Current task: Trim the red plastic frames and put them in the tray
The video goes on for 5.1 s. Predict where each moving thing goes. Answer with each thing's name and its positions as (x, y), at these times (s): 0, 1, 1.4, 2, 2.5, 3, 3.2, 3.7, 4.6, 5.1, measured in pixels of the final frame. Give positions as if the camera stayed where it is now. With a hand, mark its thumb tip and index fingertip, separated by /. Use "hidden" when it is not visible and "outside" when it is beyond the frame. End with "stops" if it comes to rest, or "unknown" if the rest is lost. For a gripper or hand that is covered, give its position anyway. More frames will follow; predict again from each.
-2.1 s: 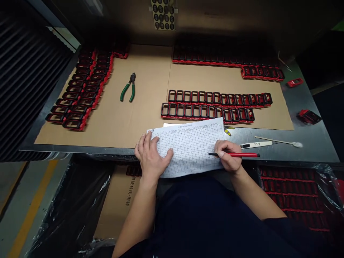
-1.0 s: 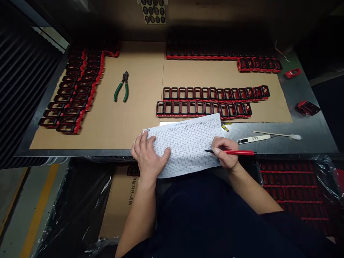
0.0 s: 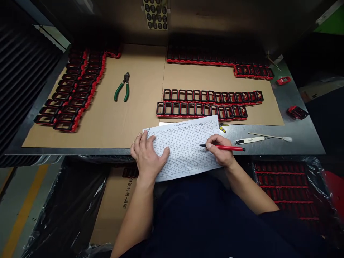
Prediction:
red pen: (222, 148) (206, 141) (204, 141) stops
right hand: (206, 144)/(207, 147) (193, 137)/(193, 141) (191, 138)/(192, 141) stops

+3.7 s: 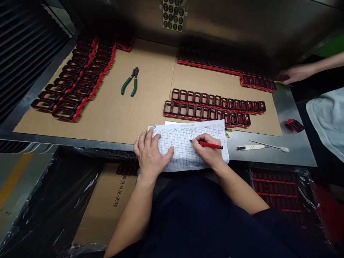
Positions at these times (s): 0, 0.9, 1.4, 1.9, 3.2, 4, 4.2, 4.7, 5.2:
red pen: (206, 144) (206, 144) (206, 144) (206, 144) (210, 142) (192, 143) (189, 150) (189, 145) (188, 145)
right hand: (195, 140)/(195, 143) (195, 140)/(195, 143) (195, 140)/(195, 144) (195, 140)/(195, 144) (196, 138)/(197, 141) (180, 140)/(180, 143) (178, 144)/(178, 148) stops

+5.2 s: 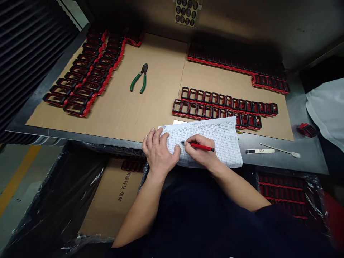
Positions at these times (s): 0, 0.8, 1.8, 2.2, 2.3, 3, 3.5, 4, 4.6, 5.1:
white printed paper form: (199, 143) (200, 143) (194, 147) (188, 149) (188, 147) (190, 151) (193, 144) (191, 145) (190, 144) (191, 149)
red pen: (197, 145) (197, 146) (245, 139) (225, 147) (222, 148) (238, 155) (246, 152) (225, 137) (236, 143) (242, 142)
left hand: (176, 144)/(170, 134) (176, 144)/(169, 135) (171, 143)/(170, 132) (173, 141)/(167, 131) (175, 142)/(166, 130) stops
right hand: (186, 142)/(187, 146) (186, 141)/(187, 145) (230, 129)/(225, 127) (218, 149)/(223, 133) (216, 150)/(219, 135) (228, 148)/(228, 143) (235, 145)/(232, 138) (227, 142)/(234, 126) (229, 146)/(228, 144) (238, 145)/(240, 140)

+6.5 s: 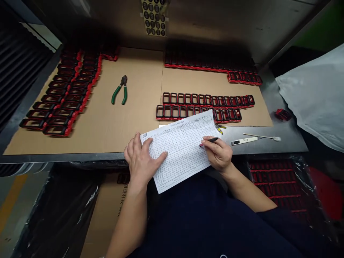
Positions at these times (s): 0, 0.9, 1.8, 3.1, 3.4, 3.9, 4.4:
white printed paper form: (181, 150) (187, 144) stops
red pen: (210, 141) (179, 145) (178, 148) stops
left hand: (164, 151)/(152, 140) (162, 153)/(155, 140) (161, 152)/(155, 139) (161, 151)/(155, 139) (161, 151)/(155, 139) (158, 150)/(155, 139) (157, 148)/(155, 139)
right hand: (205, 144)/(199, 142) (166, 144)/(167, 145) (165, 147)/(166, 149) stops

